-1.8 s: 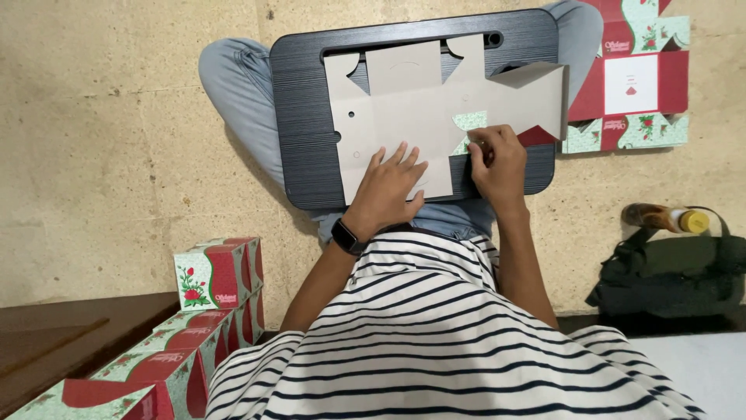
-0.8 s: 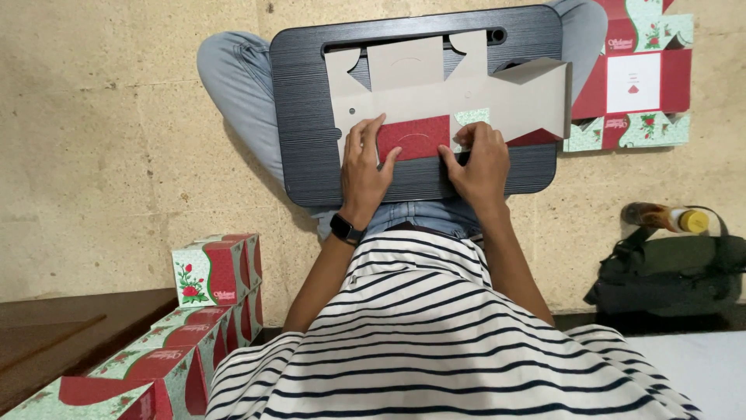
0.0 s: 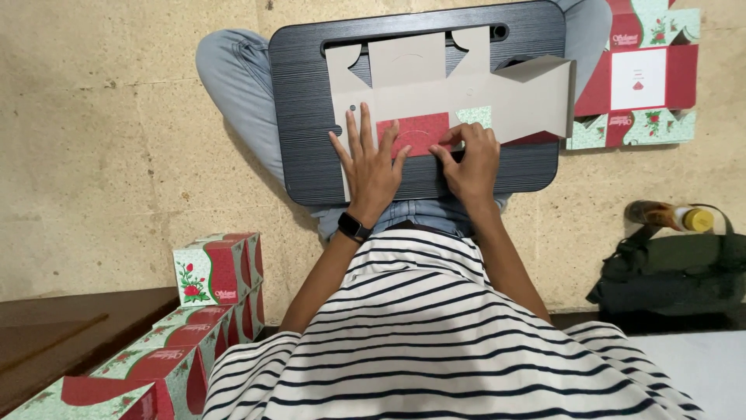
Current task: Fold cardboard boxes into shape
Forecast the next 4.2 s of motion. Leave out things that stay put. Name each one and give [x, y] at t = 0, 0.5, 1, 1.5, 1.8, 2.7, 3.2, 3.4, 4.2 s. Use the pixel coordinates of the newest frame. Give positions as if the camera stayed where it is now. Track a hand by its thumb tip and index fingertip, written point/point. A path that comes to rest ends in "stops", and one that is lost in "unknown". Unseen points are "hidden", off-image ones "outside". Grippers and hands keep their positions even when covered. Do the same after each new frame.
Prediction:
red and green floral cardboard box blank: [449, 102] [458, 98] [463, 100] [466, 99] stops
left hand: [410, 147]/[397, 123] [347, 179]/[377, 163] [367, 189]/[378, 177] [379, 157]/[351, 125] [381, 154]/[348, 125] [384, 150]/[340, 89] [379, 128]/[324, 69] [380, 138]/[383, 113] [372, 141]/[385, 115]
right hand: [430, 149]/[445, 143] [462, 153]/[451, 142] [418, 156]/[412, 144] [397, 166]/[403, 152] [390, 163]/[404, 152] [393, 165]/[406, 153] [389, 164]/[405, 152] [394, 163]/[405, 151] [392, 163]/[391, 99]

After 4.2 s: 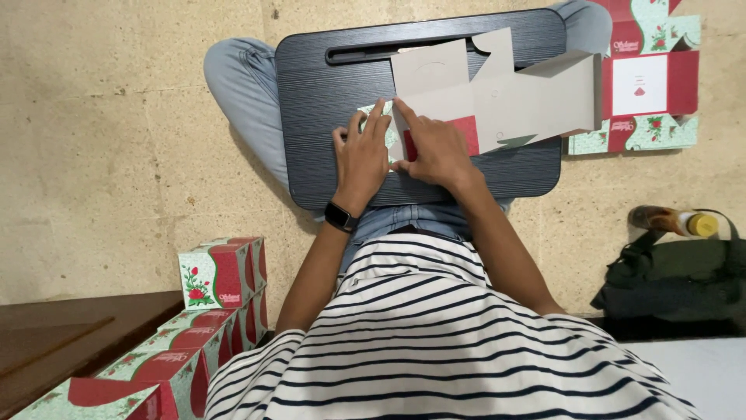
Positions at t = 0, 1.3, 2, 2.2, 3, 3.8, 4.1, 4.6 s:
red and green floral cardboard box blank: [473, 104] [442, 150] stops
left hand: [377, 145]/[390, 119] [398, 155]/[358, 113] [389, 153]/[382, 133] [394, 159]/[384, 129] [393, 162]/[379, 123] [398, 163]/[400, 120] [399, 164]/[396, 119] [397, 164]/[377, 122]
right hand: [397, 166]/[396, 103] [428, 125]/[420, 103] [401, 183]/[406, 151] [403, 184]/[407, 151] [407, 168]/[408, 123] [417, 161]/[407, 125] [425, 160]/[421, 125] [417, 156]/[419, 124]

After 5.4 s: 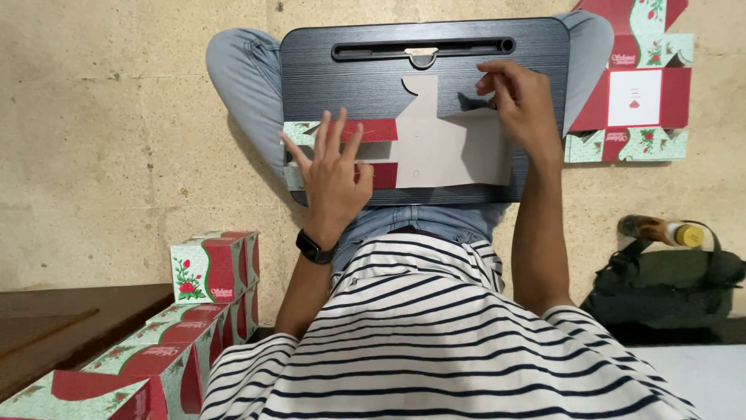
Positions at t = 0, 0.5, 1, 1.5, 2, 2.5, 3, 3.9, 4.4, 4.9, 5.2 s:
red and green floral cardboard box blank: [399, 152] [398, 157] [397, 157] [397, 159] [397, 159] [397, 161] [396, 160] [402, 161] [408, 162] [391, 109] [377, 59]
left hand: [363, 160]/[366, 126] [397, 134]/[385, 141] [398, 135]/[399, 131] [401, 140]/[399, 119] [409, 155]/[410, 128] [413, 155]/[406, 127] [413, 155]/[407, 124] [348, 160]/[356, 128] [302, 150]/[301, 118] [264, 149]/[259, 154] [312, 165]/[309, 172]
right hand: [498, 76]/[477, 69] [444, 108]/[450, 85] [434, 116]/[439, 87] [430, 148]/[426, 135] [421, 168]/[414, 140] [412, 168]/[431, 130] [417, 170]/[441, 131] [438, 218]/[442, 176] [443, 193]/[444, 191] [466, 167]/[458, 148] [442, 111]/[476, 54]

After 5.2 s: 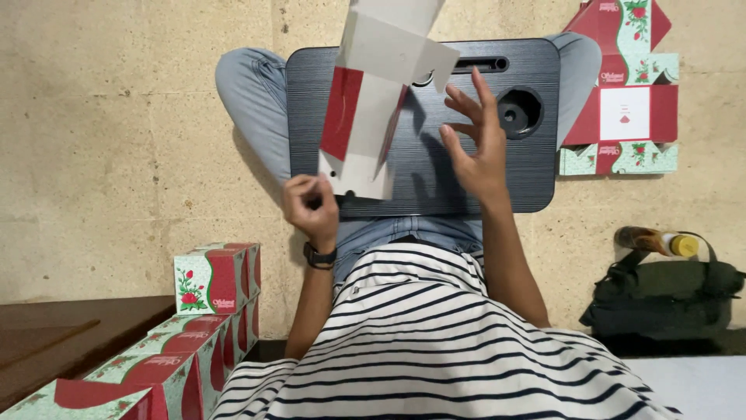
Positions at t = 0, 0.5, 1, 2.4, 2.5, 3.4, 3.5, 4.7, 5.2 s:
red and green floral cardboard box blank: [382, 77] [398, 76] [406, 83] [360, 137] [361, 137] [362, 129] [363, 130] [370, 163] [367, 164]
left hand: [319, 176]/[316, 183] [414, 203]/[409, 194] [384, 132]/[372, 93] [381, 167]/[374, 165] [380, 163]/[376, 165] [377, 147]/[379, 145] [379, 147]/[381, 144] [383, 177]/[395, 179] [383, 181]/[390, 183]
right hand: [444, 125]/[476, 73] [410, 197]/[429, 173] [442, 189]/[448, 182] [461, 167]/[466, 162] [463, 162]/[470, 156] [474, 143]/[480, 140] [473, 146]/[476, 141] [476, 166]/[480, 166] [460, 167]/[464, 163]

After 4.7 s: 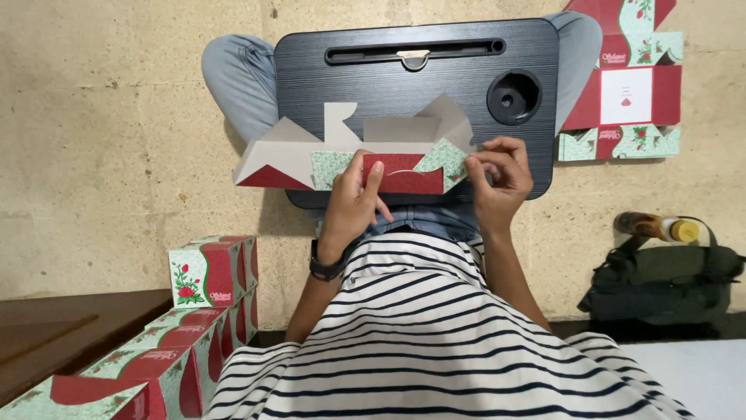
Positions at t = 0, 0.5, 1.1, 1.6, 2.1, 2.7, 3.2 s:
red and green floral cardboard box blank: [359, 153] [357, 154] [356, 155] [358, 157] [359, 157] [397, 181] [394, 199]
left hand: [373, 167]/[385, 169] [374, 171]/[381, 173] [375, 171]/[384, 171] [379, 173]/[386, 176] [404, 186]/[395, 170] [354, 224]/[347, 200] [320, 225]/[335, 190]
right hand: [469, 153]/[474, 153] [452, 155]/[457, 151] [450, 158]/[453, 155] [441, 162]/[445, 157] [434, 171]/[438, 165] [535, 143]/[525, 132] [495, 207]/[498, 190]

